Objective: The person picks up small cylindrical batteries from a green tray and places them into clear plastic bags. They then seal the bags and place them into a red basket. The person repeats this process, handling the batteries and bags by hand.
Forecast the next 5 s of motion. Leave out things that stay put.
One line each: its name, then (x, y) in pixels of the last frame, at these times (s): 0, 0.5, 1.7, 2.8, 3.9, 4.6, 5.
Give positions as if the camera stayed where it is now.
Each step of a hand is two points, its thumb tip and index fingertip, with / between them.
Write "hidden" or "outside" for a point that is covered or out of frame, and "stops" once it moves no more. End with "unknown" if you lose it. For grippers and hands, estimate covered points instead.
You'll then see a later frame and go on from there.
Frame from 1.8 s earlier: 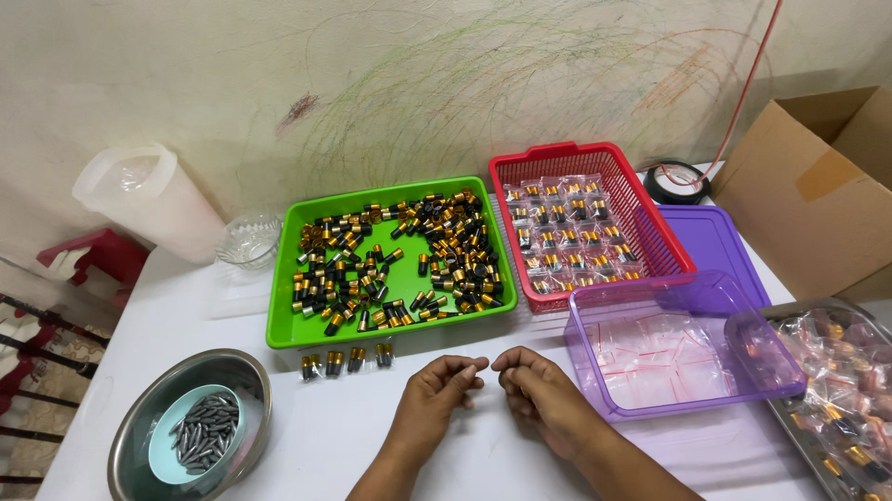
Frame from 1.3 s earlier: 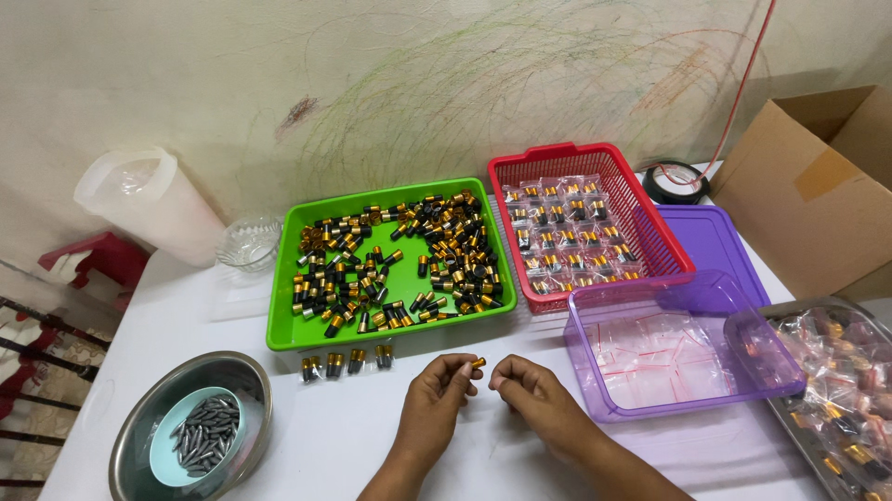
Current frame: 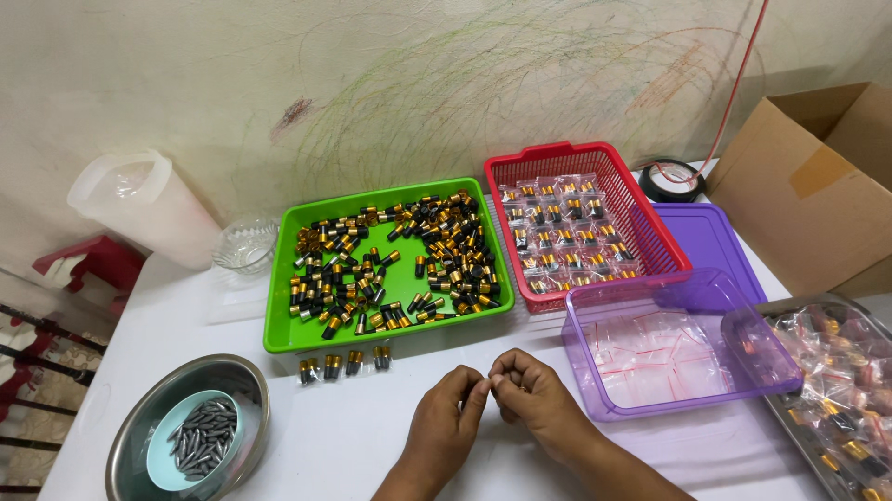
left hand: (487, 384)/(482, 397) (480, 377)/(475, 404) (478, 378)/(476, 403) (481, 378)/(479, 402) (467, 370)/(461, 357) (620, 323)/(633, 323) (646, 355)/(648, 322)
right hand: (491, 380)/(497, 382) (491, 388)/(493, 388) (489, 388)/(491, 390) (491, 387)/(492, 387) (497, 363)/(492, 369) (485, 375)/(479, 368) (465, 424)/(463, 373)

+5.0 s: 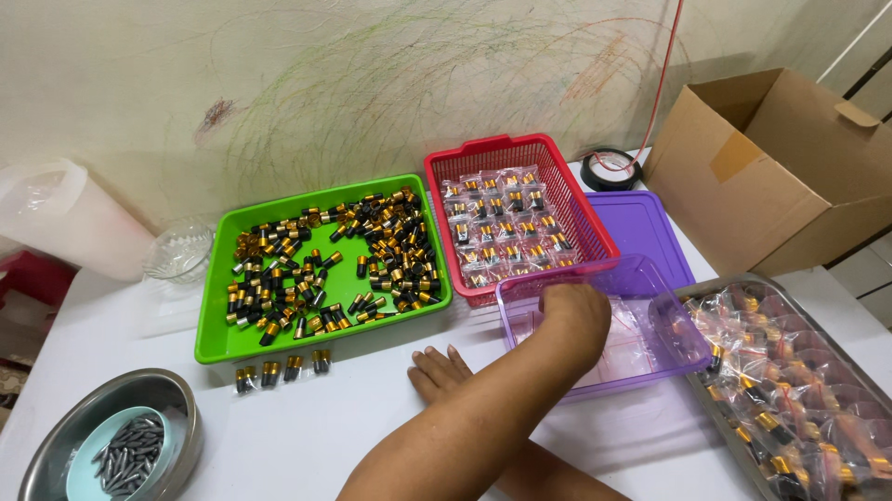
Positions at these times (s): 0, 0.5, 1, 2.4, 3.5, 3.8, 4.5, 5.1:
small clear zip bag: hidden hidden (602, 306) (418, 375) stops
left hand: (581, 344)/(585, 312) (580, 338)/(586, 308) (576, 312)/(589, 303) (406, 374)/(410, 374) (417, 379)/(417, 378) (416, 377)/(416, 378) (414, 375)/(416, 376) (231, 451)/(186, 433)
right hand: (409, 424)/(410, 372) (408, 415)/(408, 369) (409, 420)/(410, 373) (432, 360)/(423, 365) (430, 370)/(433, 374) stops

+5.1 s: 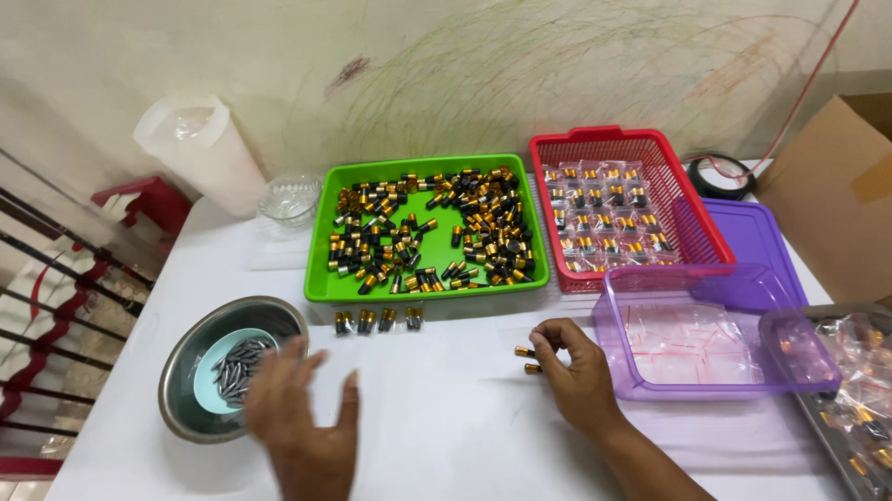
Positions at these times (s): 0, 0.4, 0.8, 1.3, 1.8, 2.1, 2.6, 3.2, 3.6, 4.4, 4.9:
black and gold battery: (525, 352) (525, 352) (525, 352) (525, 352) (525, 352) (525, 352) (525, 352) (542, 342) (525, 343) (504, 357) (504, 357)
black and gold battery: (534, 369) (534, 369) (534, 369) (534, 369) (534, 369) (542, 352) (539, 354) (538, 352) (527, 349) (516, 348) hidden
small clear zip bag: (519, 348) (517, 344) (517, 338) (525, 334) (543, 315) (543, 316) (540, 328) (539, 325) (536, 325) (528, 334) (533, 343)
steel bowl holding a teal dish of metal pieces: (233, 369) (231, 355) (237, 318) (244, 306) stops
left hand: (355, 380)/(321, 355) (278, 381)/(193, 368) (282, 336)/(201, 325) (327, 320)/(255, 288) (535, 345)/(525, 303) (546, 365)/(542, 324) (539, 360)/(532, 341) (533, 362)/(521, 351) (528, 352)/(512, 347) (536, 350)/(494, 305) (528, 336)/(525, 348)
right hand: (535, 339)/(533, 343) (536, 336)/(535, 339) (536, 337)/(535, 340) (539, 328)/(541, 334) (558, 317)/(555, 314) (561, 313)/(553, 310) (550, 318)/(545, 323) (551, 318)/(545, 323) (550, 318)/(544, 322) (542, 330)/(539, 331) (543, 333)/(544, 351)

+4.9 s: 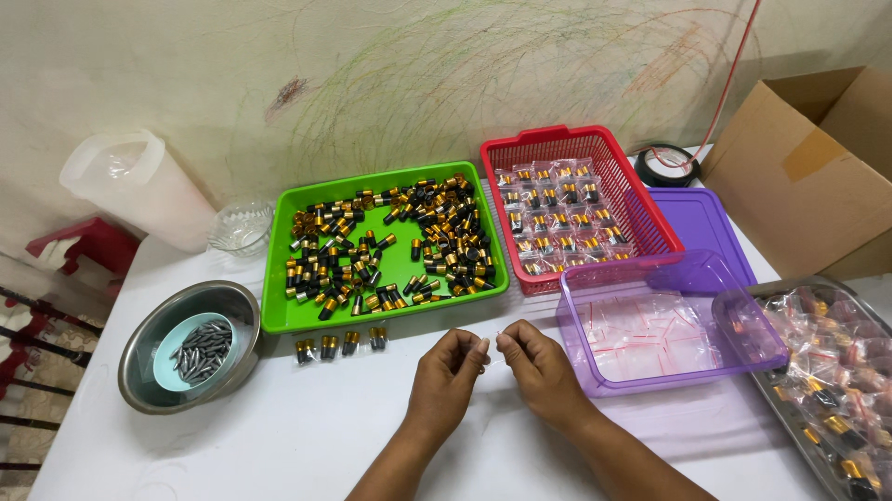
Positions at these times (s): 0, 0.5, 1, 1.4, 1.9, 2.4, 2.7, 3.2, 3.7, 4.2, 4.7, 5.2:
black and gold battery: hidden hidden hidden hidden hidden hidden hidden (475, 365) (477, 364) (487, 348) (489, 338) (487, 337)
small clear zip bag: (492, 351) (500, 362) (483, 349) (492, 351) (490, 352) (491, 358) (478, 354) (436, 334) (441, 339) (455, 343) (462, 346) (466, 348)
left hand: (486, 344)/(484, 356) (517, 374)/(510, 353) (492, 352)/(494, 339) (484, 347)/(509, 338) (477, 345)/(463, 307) (504, 376)/(496, 342) (495, 363)/(483, 335) (458, 338)/(450, 320) (464, 341)/(456, 324) (476, 353)/(463, 324) (484, 355)/(470, 325) (487, 359)/(475, 329)
right hand: (501, 339)/(504, 357) (500, 339)/(518, 369) (506, 347)/(503, 344) (505, 339)/(485, 342) (499, 342)/(484, 354) (492, 359)/(477, 375) (503, 344)/(481, 352) (485, 372)/(477, 362) (475, 380)/(480, 366) (490, 361)/(488, 346) (496, 346)/(491, 341) (498, 343)/(493, 329)

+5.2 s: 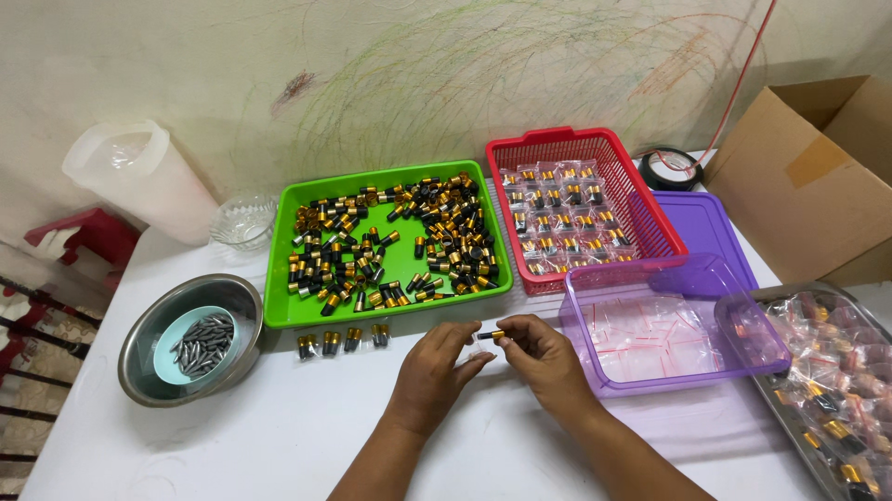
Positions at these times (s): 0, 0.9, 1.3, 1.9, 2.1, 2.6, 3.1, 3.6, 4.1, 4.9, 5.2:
black and gold battery: (469, 368) (469, 368) (469, 368) (469, 368) (469, 368) (469, 368) (469, 368) (469, 368) (471, 366) (483, 338) (483, 343)
black and gold battery: (491, 335) (519, 318) (511, 326) (499, 339) (496, 338) (480, 350) (471, 356) (446, 348) (440, 347) (461, 358) (466, 362)
small clear zip bag: (470, 345) (453, 337) (455, 339) (459, 340) (465, 342) (474, 350) (471, 353) (449, 344) (445, 340) (465, 351) (470, 354)
left hand: (490, 357)/(479, 326) (475, 346)/(462, 319) (478, 349)/(464, 320) (482, 351)/(466, 320) (486, 355)/(472, 323) (490, 359)/(479, 328) (490, 361)/(481, 329) (476, 347)/(462, 318) (468, 343)/(454, 313) (490, 357)/(477, 326) (494, 361)/(485, 332)
right hand: (501, 342)/(497, 328) (516, 336)/(501, 304) (541, 346)/(526, 337) (503, 352)/(506, 348) (507, 342)/(502, 335) (493, 352)/(489, 345) (490, 358)/(478, 352) (507, 342)/(489, 334) (483, 369)/(475, 363) (496, 344)/(492, 334) (493, 348)/(489, 339)

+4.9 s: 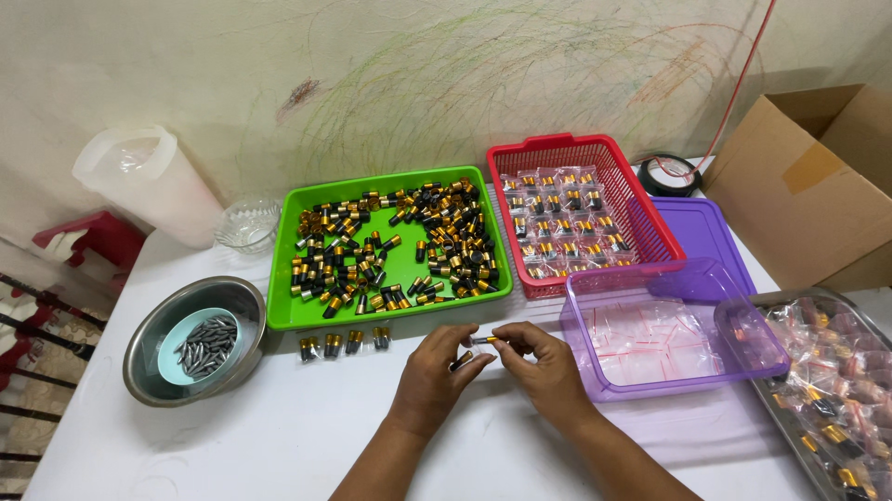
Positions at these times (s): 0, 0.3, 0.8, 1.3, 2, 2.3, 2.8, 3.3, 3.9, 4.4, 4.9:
black and gold battery: (484, 340) (483, 345) (479, 348) (472, 352) (468, 353) (476, 360) (486, 364) (488, 359) hidden hidden hidden
black and gold battery: (461, 360) (467, 364) (468, 365) (468, 363) (465, 363) (482, 364) (493, 367) (494, 362) hidden hidden hidden
small clear zip bag: (466, 354) (471, 356) (474, 357) (473, 356) (471, 356) (480, 359) (490, 363) (492, 357) (480, 354) stops
right hand: (497, 346)/(492, 336) (494, 350)/(489, 341) (491, 352)/(489, 346) (498, 346)/(489, 347) (483, 362)/(477, 352) (493, 346)/(484, 353) (501, 342)/(491, 351) (503, 340)/(493, 350) (489, 355)/(487, 348) (491, 351)/(492, 352) (490, 351)/(493, 354)

